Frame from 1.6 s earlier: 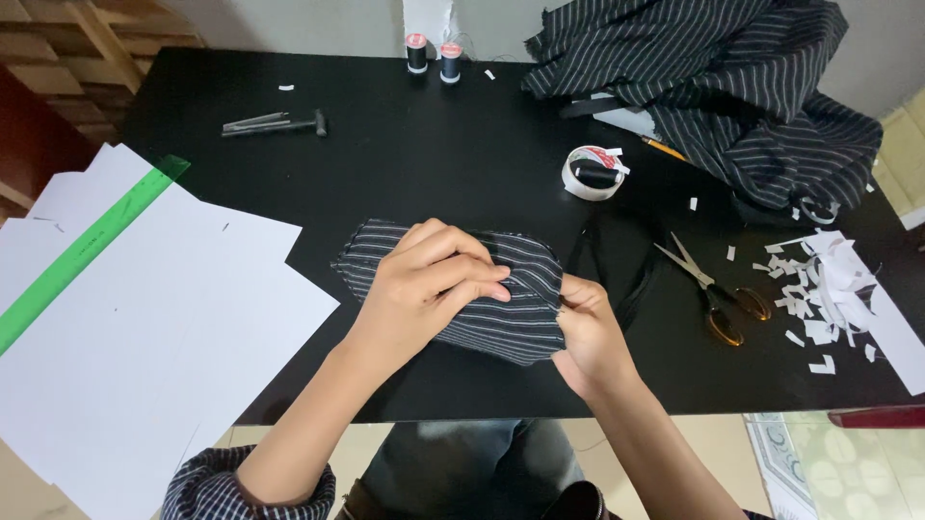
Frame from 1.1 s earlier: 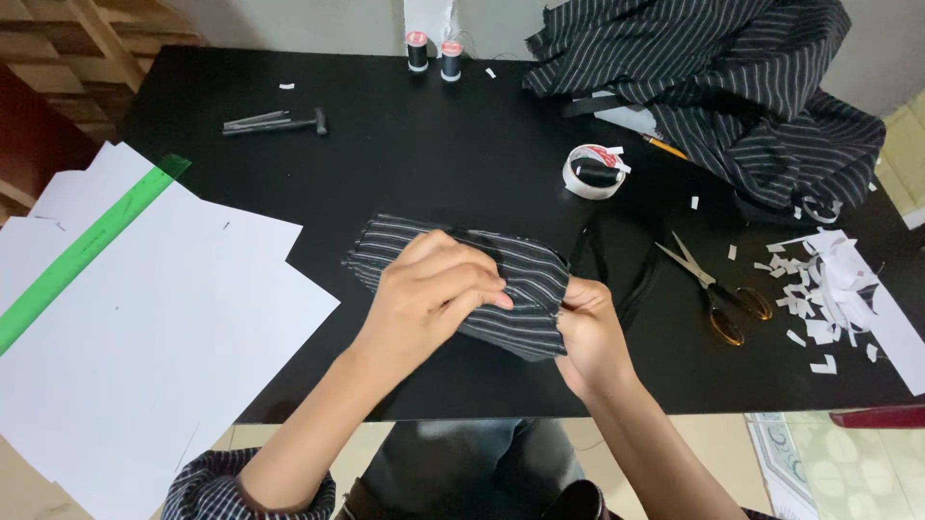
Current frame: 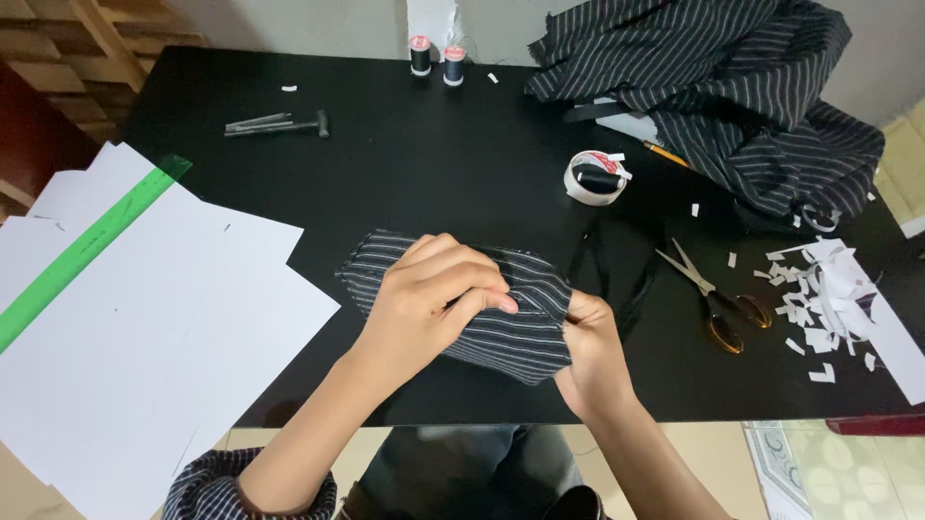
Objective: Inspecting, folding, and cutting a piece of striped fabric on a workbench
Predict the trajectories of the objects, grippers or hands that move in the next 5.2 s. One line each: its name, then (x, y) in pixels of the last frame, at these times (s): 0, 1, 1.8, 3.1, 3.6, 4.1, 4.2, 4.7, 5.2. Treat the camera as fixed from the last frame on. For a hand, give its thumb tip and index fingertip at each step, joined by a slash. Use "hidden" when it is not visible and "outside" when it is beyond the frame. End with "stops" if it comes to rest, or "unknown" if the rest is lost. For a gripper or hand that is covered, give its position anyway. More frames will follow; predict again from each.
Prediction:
small striped fabric pouch: (470, 308) (484, 316) (466, 230) (472, 213) (450, 205) (465, 208) (473, 210) stops
sewing needle with thread: hidden hidden hidden (522, 288) hidden hidden hidden (487, 278) (488, 280)
left hand: (513, 292)/(510, 299) (542, 294)/(531, 294) (395, 290)/(377, 257) (481, 281)/(462, 303) (455, 265)/(435, 294) (462, 276)/(446, 299) (466, 279)/(450, 301) stops
right hand: (527, 320)/(511, 310) (542, 325)/(524, 314) (542, 309)/(543, 285) (532, 295)/(539, 307) unknown

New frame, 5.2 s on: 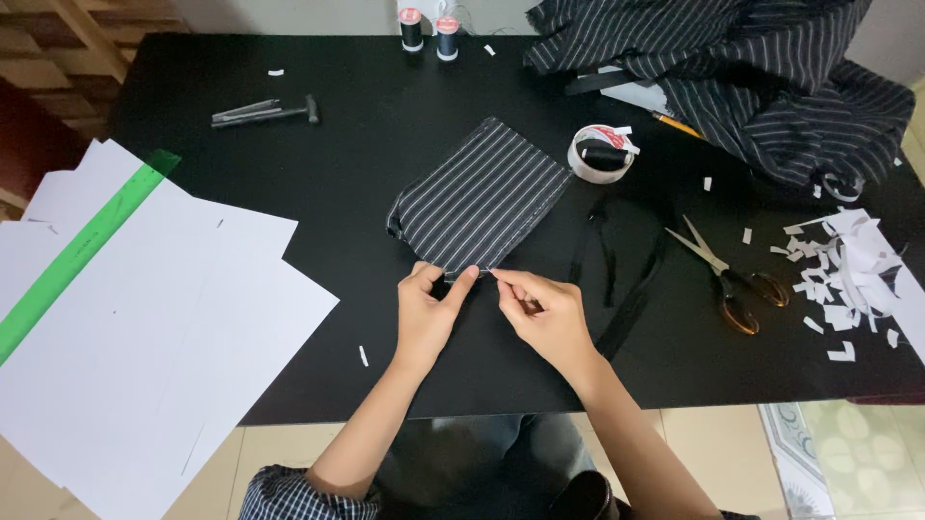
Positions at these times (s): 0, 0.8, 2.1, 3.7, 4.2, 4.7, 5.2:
small striped fabric pouch: (477, 198) (455, 196) (481, 284) (370, 253) (349, 257) (362, 254) (346, 216)
sewing needle with thread: (488, 272) (488, 270) hidden hidden hidden (571, 281) (623, 298)
left hand: (471, 273)/(453, 299) (478, 283)/(453, 317) (410, 248)/(401, 239) (351, 191)/(314, 155) (438, 226)/(415, 190) (424, 200)/(422, 170) (321, 135)/(339, 108)
right hand: (506, 284)/(493, 278) (505, 271)/(500, 278) (548, 306)/(539, 282) outside outside (578, 288)/(575, 286) (629, 300)/(626, 299)

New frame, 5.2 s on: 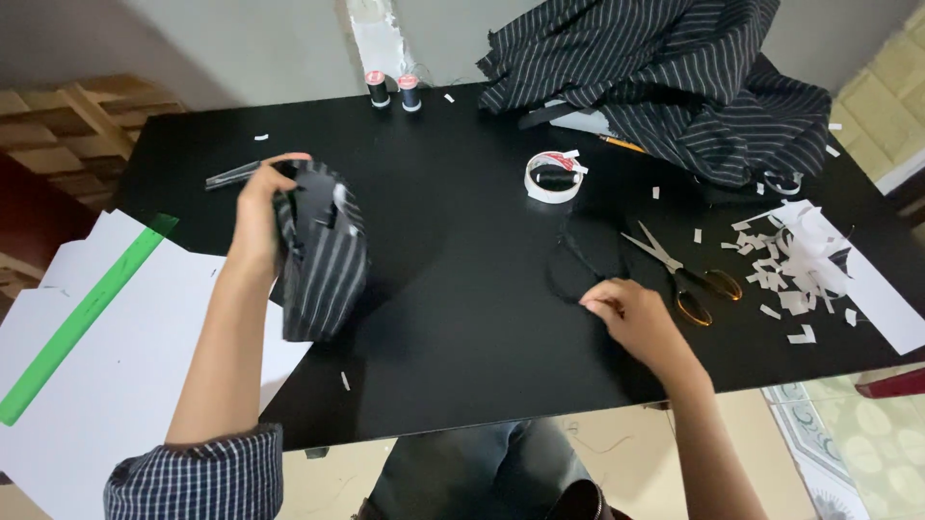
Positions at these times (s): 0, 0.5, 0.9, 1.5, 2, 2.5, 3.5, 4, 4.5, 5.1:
small striped fabric pouch: (321, 253) (334, 254) (340, 256) (348, 262) (355, 270) (354, 269) (345, 267) (346, 269) (342, 270) (357, 276)
scissors with amber handles: (678, 270) (678, 270) (676, 273) (682, 234) (433, 216) (416, 199) (415, 191) (421, 193) (427, 190) (447, 193)
left hand: (292, 184)/(309, 161) (306, 181)/(323, 158) (321, 187)/(338, 163) (341, 190)/(362, 167) (366, 188)/(372, 169) (369, 189)/(377, 173) (364, 186)/(379, 170) (366, 188)/(380, 173) (363, 189)/(380, 173) (372, 186)/(389, 177)
right hand: (587, 303)/(584, 302) (683, 271)/(680, 264) (688, 299)/(705, 284) (657, 268)/(682, 270) (450, 237)/(476, 207) (423, 202)/(438, 171) (425, 214)/(469, 188) (427, 222)/(479, 185) (426, 224)/(479, 183) (479, 206)/(507, 186)

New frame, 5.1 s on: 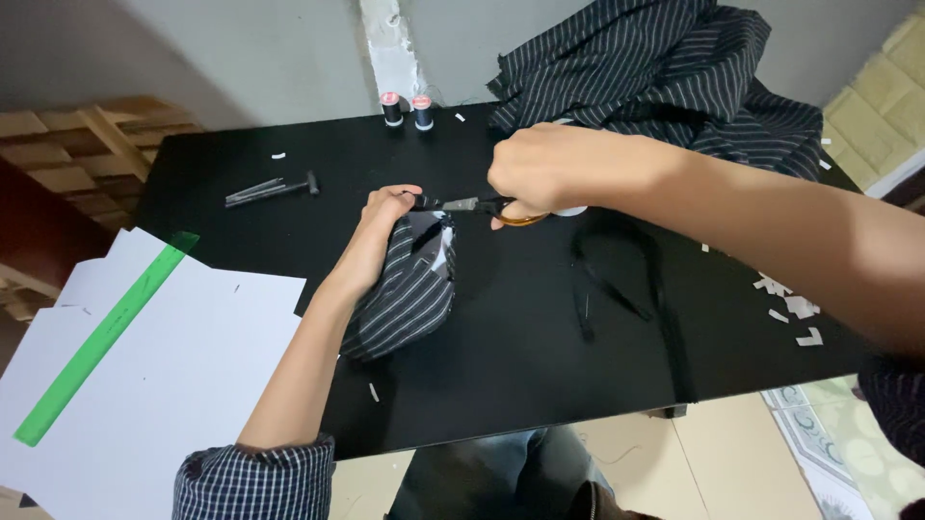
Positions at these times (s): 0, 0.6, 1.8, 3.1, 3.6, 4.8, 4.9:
scissors with amber handles: (481, 205) (535, 221) (618, 186) (626, 230) stops
left hand: (408, 199)/(419, 191) (385, 186)/(389, 180) (531, 192)/(552, 204) (472, 224)/(472, 273) (505, 247)/(510, 293) (489, 256)/(496, 301) (484, 249)/(493, 295)
right hand: (511, 216)/(536, 197) (568, 236)/(578, 217) (628, 219)/(660, 219) (520, 241)/(510, 217) (541, 226)/(527, 220) (524, 255)/(553, 266) (523, 258)/(555, 268)

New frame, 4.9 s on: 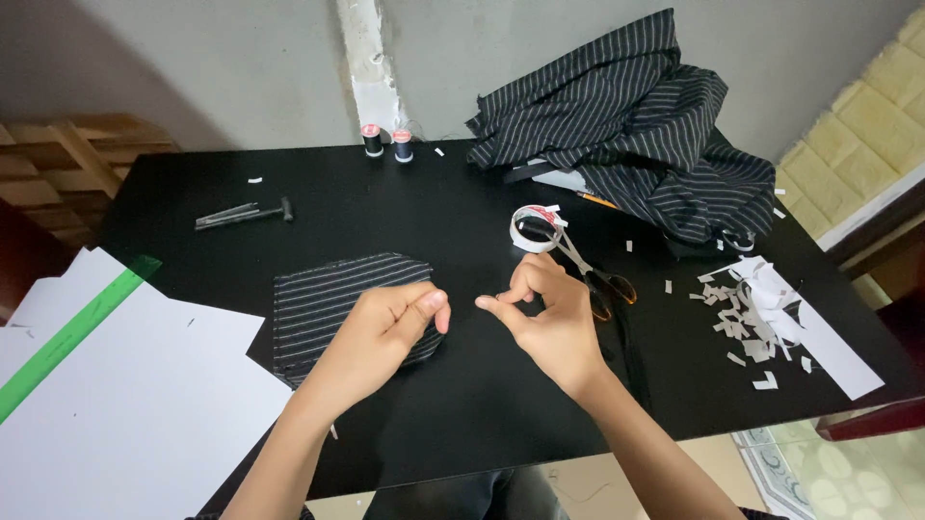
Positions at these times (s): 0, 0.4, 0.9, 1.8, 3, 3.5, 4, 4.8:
sewing needle with thread: hidden hidden hidden hidden hidden (409, 398) (461, 386) (458, 328)
left hand: (438, 292)/(446, 338) (426, 280)/(434, 326) (436, 286)/(440, 330) (398, 265)/(396, 295) (279, 340)/(310, 351) (392, 394)/(380, 403) (452, 383)/(452, 390) (405, 349)/(380, 296)
right hand: (481, 299)/(510, 311) (471, 316)/(504, 316) (475, 316)/(509, 315) (483, 318)/(490, 304) unknown

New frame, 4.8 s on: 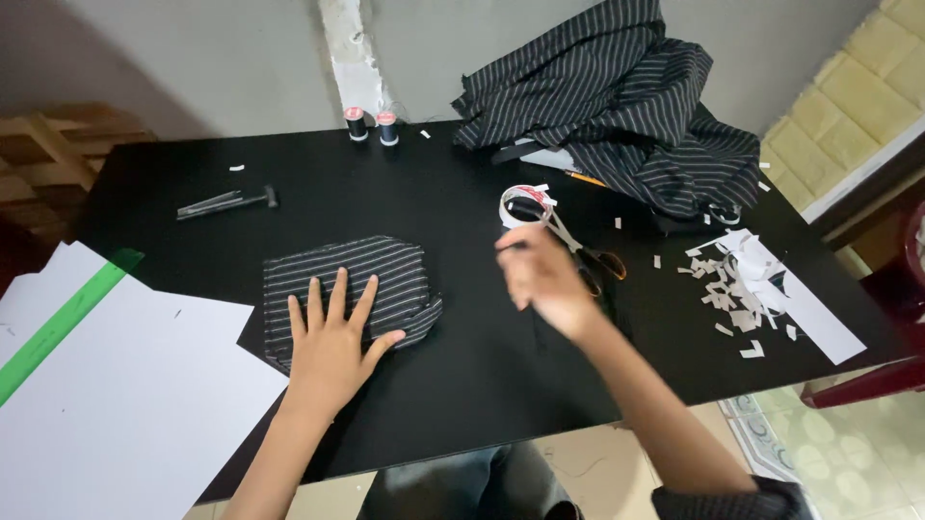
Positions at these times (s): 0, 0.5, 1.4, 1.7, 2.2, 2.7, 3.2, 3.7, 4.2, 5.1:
small striped fabric pouch: (348, 298) (347, 300) (343, 296) (341, 295) (353, 290) (335, 318) (345, 338) (372, 308) (367, 297) (366, 321)
sewing needle with thread: (452, 311) (448, 289) (441, 289) (440, 288) (447, 284) hidden hidden hidden (401, 319) (403, 324)
left hand: (401, 334)/(373, 282) (387, 341)/(365, 288) (414, 316)/(411, 288) (411, 309)/(408, 289) (386, 328)/(383, 291) (397, 370)/(355, 309) (395, 392)/(377, 350) (385, 344)/(388, 324) (391, 342)/(395, 323) (390, 343)/(386, 336)
right hand: (506, 266)/(501, 241) (430, 318)/(430, 283) (422, 301)/(418, 297) (420, 299)/(421, 297) (423, 296)/(423, 298) (393, 309)/(447, 327) (379, 337)/(424, 353) (401, 326)/(404, 340) (410, 322)/(460, 341) (410, 321)/(465, 333)

